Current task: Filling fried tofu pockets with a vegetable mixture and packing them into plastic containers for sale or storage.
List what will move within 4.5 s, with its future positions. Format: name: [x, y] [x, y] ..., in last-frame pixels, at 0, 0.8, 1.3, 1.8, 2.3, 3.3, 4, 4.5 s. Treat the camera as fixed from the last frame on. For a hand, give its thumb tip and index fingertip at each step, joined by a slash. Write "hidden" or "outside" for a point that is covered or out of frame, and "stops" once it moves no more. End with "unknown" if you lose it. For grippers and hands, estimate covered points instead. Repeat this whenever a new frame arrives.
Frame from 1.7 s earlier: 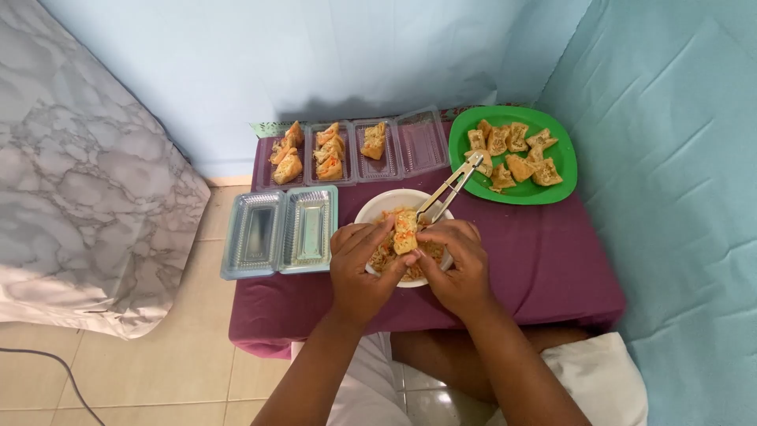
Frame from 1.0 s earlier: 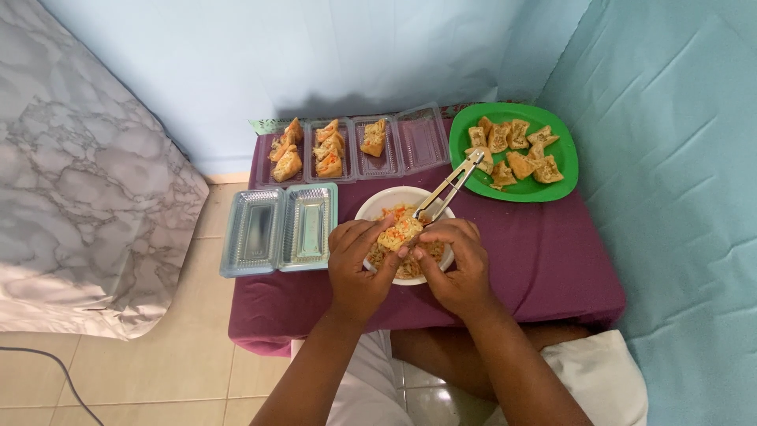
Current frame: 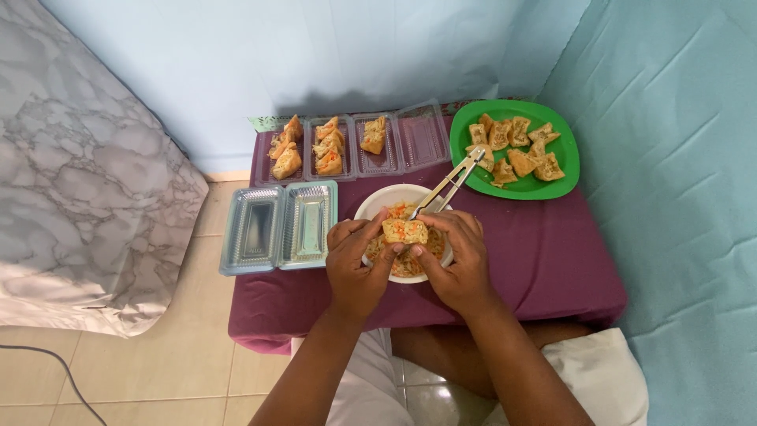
left hand: [402, 240]/[381, 208] [394, 237]/[380, 217] [402, 240]/[386, 216] [402, 241]/[393, 227] [416, 248]/[398, 220] [404, 245]/[389, 213] [394, 237]/[387, 221] [391, 234]/[386, 228]
right hand: [414, 243]/[419, 217] [405, 253]/[423, 229] [406, 251]/[425, 229] [409, 248]/[427, 231] [416, 242]/[422, 230] [417, 246]/[421, 214] [406, 251]/[423, 230] [403, 252]/[422, 229]

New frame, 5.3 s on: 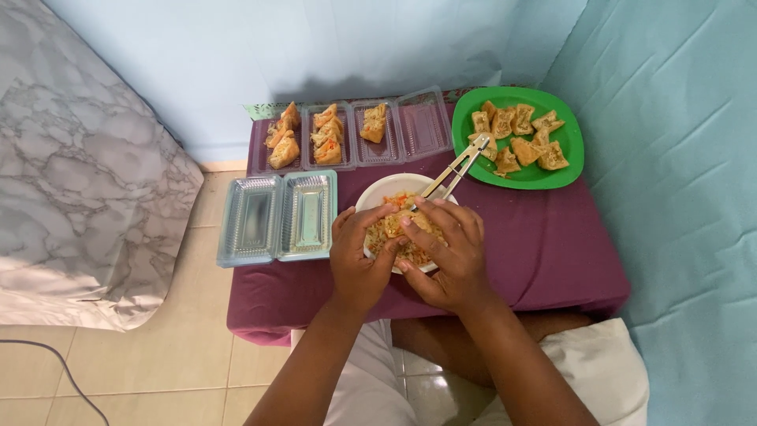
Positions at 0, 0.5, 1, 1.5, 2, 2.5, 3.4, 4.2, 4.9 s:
stuffed fried tofu pocket: [405, 222] [401, 222] [406, 220] [395, 216] [379, 217] [372, 219] [393, 223] [398, 268] [383, 289]
metal tongs: [452, 176] [452, 176] [452, 176] [452, 176] [452, 176] [454, 216] [475, 224] [489, 227] [489, 227]
left hand: [407, 234]/[390, 205] [404, 234]/[384, 212] [406, 235]/[387, 209] [402, 230]/[374, 202] [383, 229]/[361, 205] [374, 232]/[356, 209] [394, 236]/[374, 209] [397, 295]/[377, 254] [375, 320]/[350, 288]
right hand: [395, 258]/[398, 218] [394, 254]/[397, 214] [390, 263]/[394, 217] [433, 223]/[435, 217] [464, 188]/[494, 159] [456, 222]/[454, 181] [530, 219]/[530, 220] [415, 293]/[413, 248] [398, 323]/[403, 278]

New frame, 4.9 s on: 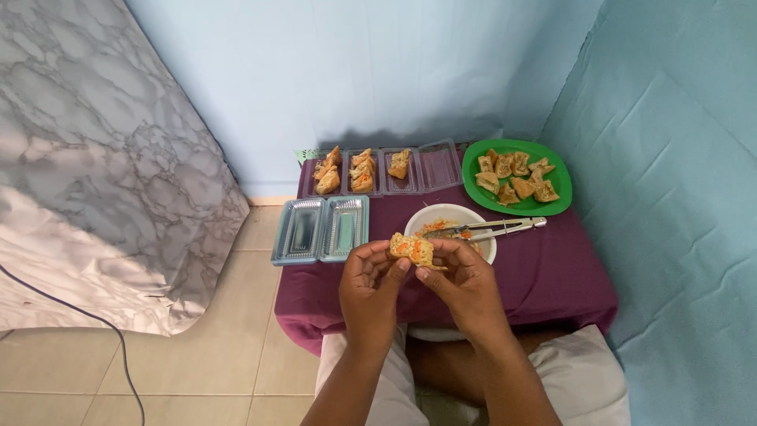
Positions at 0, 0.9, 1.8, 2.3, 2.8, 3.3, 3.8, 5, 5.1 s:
stuffed fried tofu pocket: [412, 248] [415, 270] [417, 240] [415, 222] [415, 178] [411, 157] [409, 160] stops
left hand: [406, 266]/[388, 245] [412, 277]/[386, 252] [423, 264]/[408, 234] [416, 240]/[408, 215] [410, 192]/[411, 176] [387, 167]/[392, 148] [392, 189]/[397, 163] [398, 184]/[395, 169] [398, 184]/[395, 171]
right hand: [421, 277]/[425, 245] [417, 286]/[424, 256] [431, 270]/[427, 246] [437, 248]/[448, 212] [429, 204]/[430, 182] [424, 179]/[426, 163] [423, 175]/[420, 164] [416, 175]/[416, 164] [415, 177]/[416, 165]

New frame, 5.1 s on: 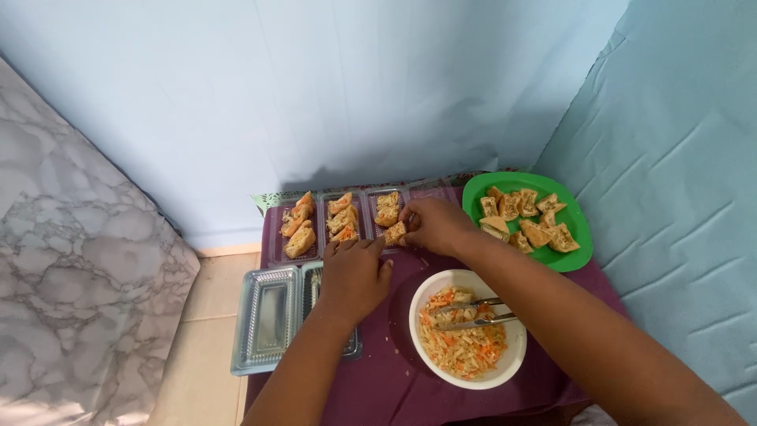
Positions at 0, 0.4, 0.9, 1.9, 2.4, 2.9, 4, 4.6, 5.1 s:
stuffed fried tofu pocket: [395, 233] [396, 238] [396, 238] [396, 238] [396, 238] [396, 238] [411, 242] [409, 248] [403, 241]
clear hinged plastic container: [409, 211] [414, 215] [415, 214] [417, 215] [418, 219] stops
left hand: [389, 263]/[382, 241] [390, 265]/[382, 242] [387, 266]/[374, 240] [378, 267]/[380, 250] [369, 265]/[377, 251] [376, 255]/[381, 251] [381, 252]/[386, 246] stops
right hand: [407, 244]/[405, 226] [445, 202]/[455, 202] [437, 211]/[456, 202] [439, 215]/[446, 178] [452, 225]/[447, 200] [453, 230]/[447, 208] [457, 230]/[450, 206] [455, 237]/[449, 214] [446, 223]/[460, 181]

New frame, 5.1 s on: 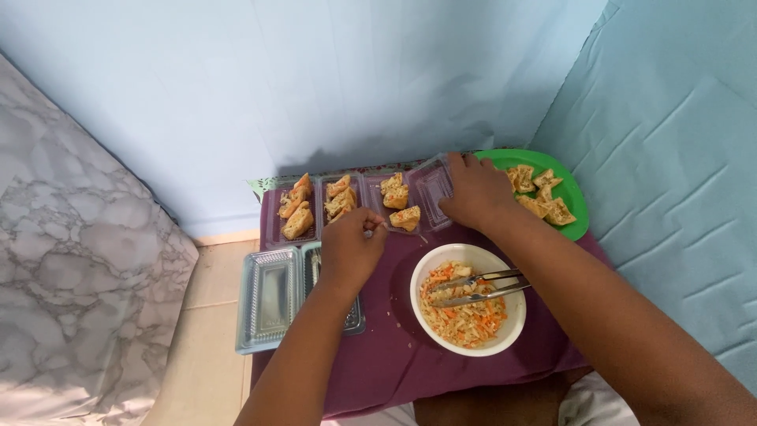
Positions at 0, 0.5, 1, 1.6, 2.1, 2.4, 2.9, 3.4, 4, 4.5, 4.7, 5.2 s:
stuffed fried tofu pocket: [406, 218] [406, 218] [406, 218] [406, 218] [406, 218] [395, 214] [425, 210] [433, 210] [433, 210] [433, 210] [435, 207] [450, 217]
pair of stuffed fried tofu pockets: [395, 192] [395, 192] [390, 188] [423, 186] [423, 188] [423, 188] [423, 188] [423, 188] [423, 188] [423, 188] [427, 185] [440, 186]
left hand: [379, 229]/[380, 227] [372, 231]/[376, 228] [372, 231]/[375, 228] [364, 228]/[369, 222] [367, 225]/[370, 219] [366, 225]/[370, 219] [376, 220]/[376, 211] [395, 219]/[361, 186] [416, 226]/[399, 220] [405, 221]/[396, 206] [406, 218]/[396, 200] [407, 248]/[396, 212]
right hand: [442, 199]/[454, 158] [405, 204]/[392, 158] [396, 207]/[377, 167] [431, 207]/[412, 164] [415, 212]/[386, 167] [405, 225]/[380, 187] [432, 219]/[414, 187] [460, 204]/[471, 214] [453, 201]/[459, 211] [449, 192]/[459, 195] [450, 193]/[461, 194] [475, 188]/[468, 193]

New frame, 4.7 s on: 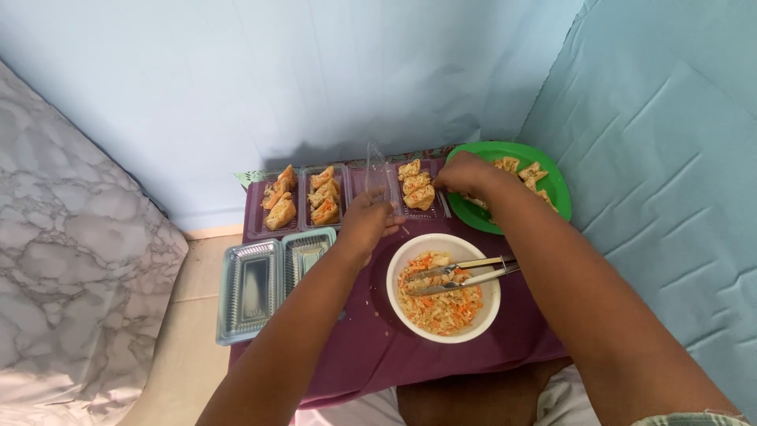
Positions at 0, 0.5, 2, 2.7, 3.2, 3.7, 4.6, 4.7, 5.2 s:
stuffed fried tofu pocket: [420, 198] [428, 205] outside [414, 336] [391, 268] [406, 302] [426, 338] stops
clear hinged plastic container: [394, 191] [398, 198] outside [365, 354] [352, 291] [371, 339] [395, 374] [395, 378] [399, 378]
pair of stuffed fried tofu pockets: [413, 176] [419, 176] [455, 413] [373, 307] [355, 248] [361, 290] [379, 325] [380, 328] [385, 329]
left hand: [390, 208]/[382, 191] [383, 234]/[376, 200] outside/[474, 417] [312, 328]/[383, 286] [297, 251]/[359, 219] [317, 298]/[361, 262] [335, 334]/[383, 292] [336, 336]/[383, 292] [338, 339]/[388, 296]
right hand: [436, 184]/[448, 186] [454, 178]/[449, 182] [513, 413]/[494, 396] [510, 322]/[490, 301] [431, 309]/[437, 266] [445, 333]/[444, 281] [419, 340]/[418, 313] [420, 340]/[420, 317] [461, 330]/[467, 291]

